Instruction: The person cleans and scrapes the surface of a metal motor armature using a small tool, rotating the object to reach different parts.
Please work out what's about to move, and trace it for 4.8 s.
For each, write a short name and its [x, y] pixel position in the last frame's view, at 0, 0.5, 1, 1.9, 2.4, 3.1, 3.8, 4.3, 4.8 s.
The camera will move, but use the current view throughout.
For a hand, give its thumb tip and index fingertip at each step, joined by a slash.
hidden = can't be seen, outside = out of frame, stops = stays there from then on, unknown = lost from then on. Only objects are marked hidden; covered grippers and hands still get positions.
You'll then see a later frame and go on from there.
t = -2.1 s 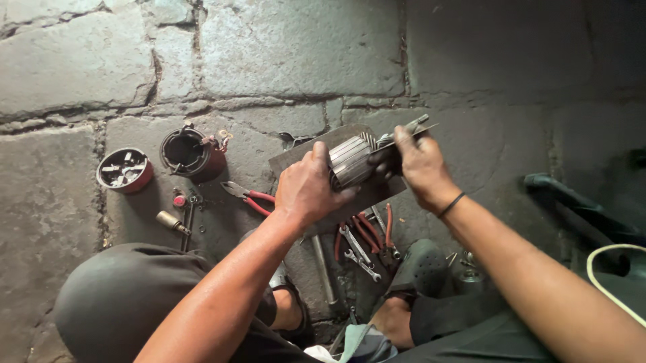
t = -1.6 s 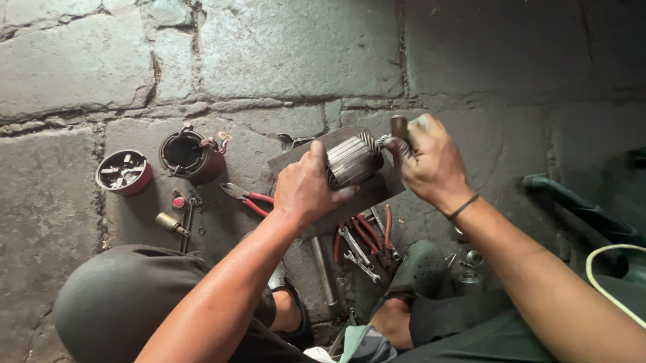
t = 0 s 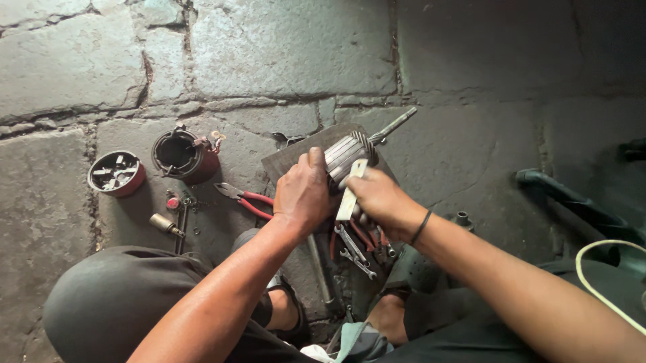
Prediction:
flat metal scraper blade: [351, 190] [359, 182] [338, 211] [314, 328] hidden hidden hidden [395, 147] [378, 146]
right hand: [352, 177]/[346, 186] [353, 172]/[345, 183] [344, 191]/[327, 204] [326, 361]/[320, 343] outside outside unknown

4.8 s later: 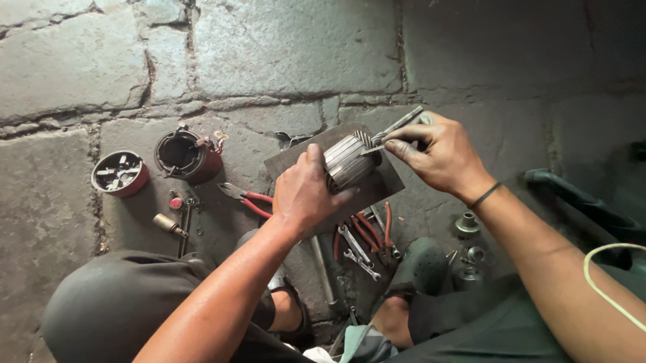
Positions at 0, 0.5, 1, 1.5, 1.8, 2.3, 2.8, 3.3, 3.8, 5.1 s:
metal motor armature: [349, 159] [351, 160] [351, 160] [346, 162] [350, 166] [343, 141] [358, 165] [359, 163] [354, 161] [355, 158]
flat metal scraper blade: [385, 147] [382, 151] [372, 160] [381, 150] [381, 152] [376, 141] [392, 148] [384, 159] [368, 164] [366, 166]
left hand: [354, 191]/[317, 155] [353, 193]/[320, 156] [350, 193]/[320, 152] [344, 199]/[317, 156] [346, 205]/[318, 162] [340, 184]/[310, 140] [345, 207]/[329, 157] [347, 204]/[331, 158] [354, 201]/[325, 158] [354, 202]/[326, 158]
right hand: [389, 147]/[388, 135] [388, 150]/[389, 138] [380, 159]/[379, 150] [387, 147]/[387, 138] [389, 151]/[391, 141] [397, 145]/[389, 136] [410, 147]/[401, 136] [396, 157]/[397, 146] [390, 168]/[378, 151] [366, 173]/[376, 152]

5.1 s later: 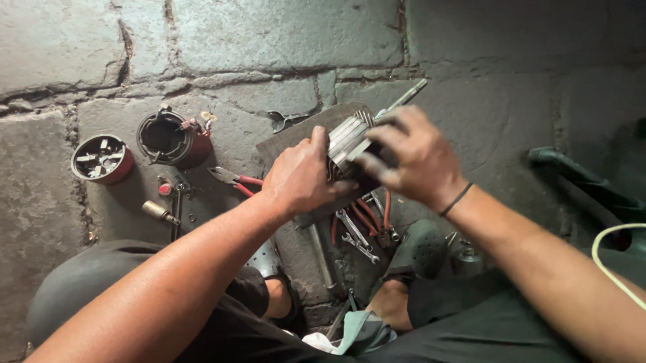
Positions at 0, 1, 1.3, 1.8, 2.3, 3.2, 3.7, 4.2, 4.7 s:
flat metal scraper blade: [360, 149] [379, 133] [386, 122] [371, 140] [360, 151] [388, 110] [384, 127] [382, 134] [364, 142]
left hand: [348, 187]/[318, 140] [349, 188]/[316, 140] [349, 188]/[316, 141] [349, 189]/[317, 140] [350, 189]/[315, 138] [345, 190]/[309, 146] [316, 181]/[312, 132] [345, 183]/[310, 141] [344, 184]/[308, 142]
right hand: [360, 157]/[371, 134] [381, 135]/[388, 119] [396, 122]/[402, 109] [379, 142]/[382, 127] [385, 154]/[370, 136] [398, 119]/[402, 107] [408, 133]/[403, 118] [392, 139]/[401, 122] [376, 144]/[382, 131]

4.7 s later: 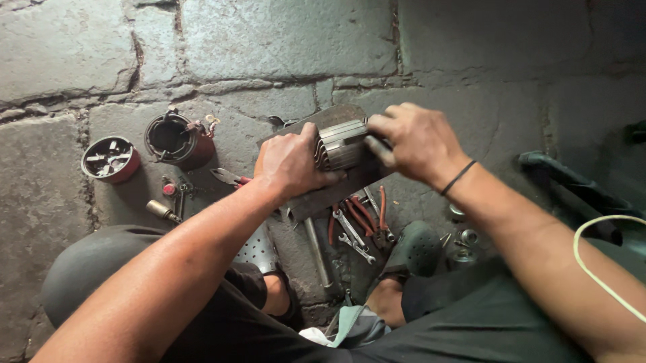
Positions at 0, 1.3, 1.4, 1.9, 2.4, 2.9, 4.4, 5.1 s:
flat metal scraper blade: [357, 139] [355, 140] [342, 147] [355, 141] [351, 148] [340, 155] [346, 149] [351, 144]
right hand: [369, 141]/[374, 129] [363, 143]/[371, 135] [350, 151]/[364, 146] [366, 144]/[376, 140] [367, 150]/[372, 146] [361, 155]/[359, 150] [365, 148]/[365, 141] [368, 145]/[372, 139]

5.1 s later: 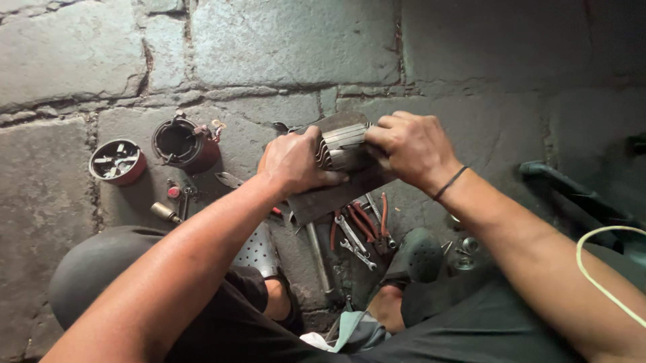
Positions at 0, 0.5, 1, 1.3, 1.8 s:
right hand: [370, 147]/[375, 142] [361, 152]/[365, 147] [368, 154]/[366, 146] [361, 153]/[367, 144] [393, 145]/[382, 135]

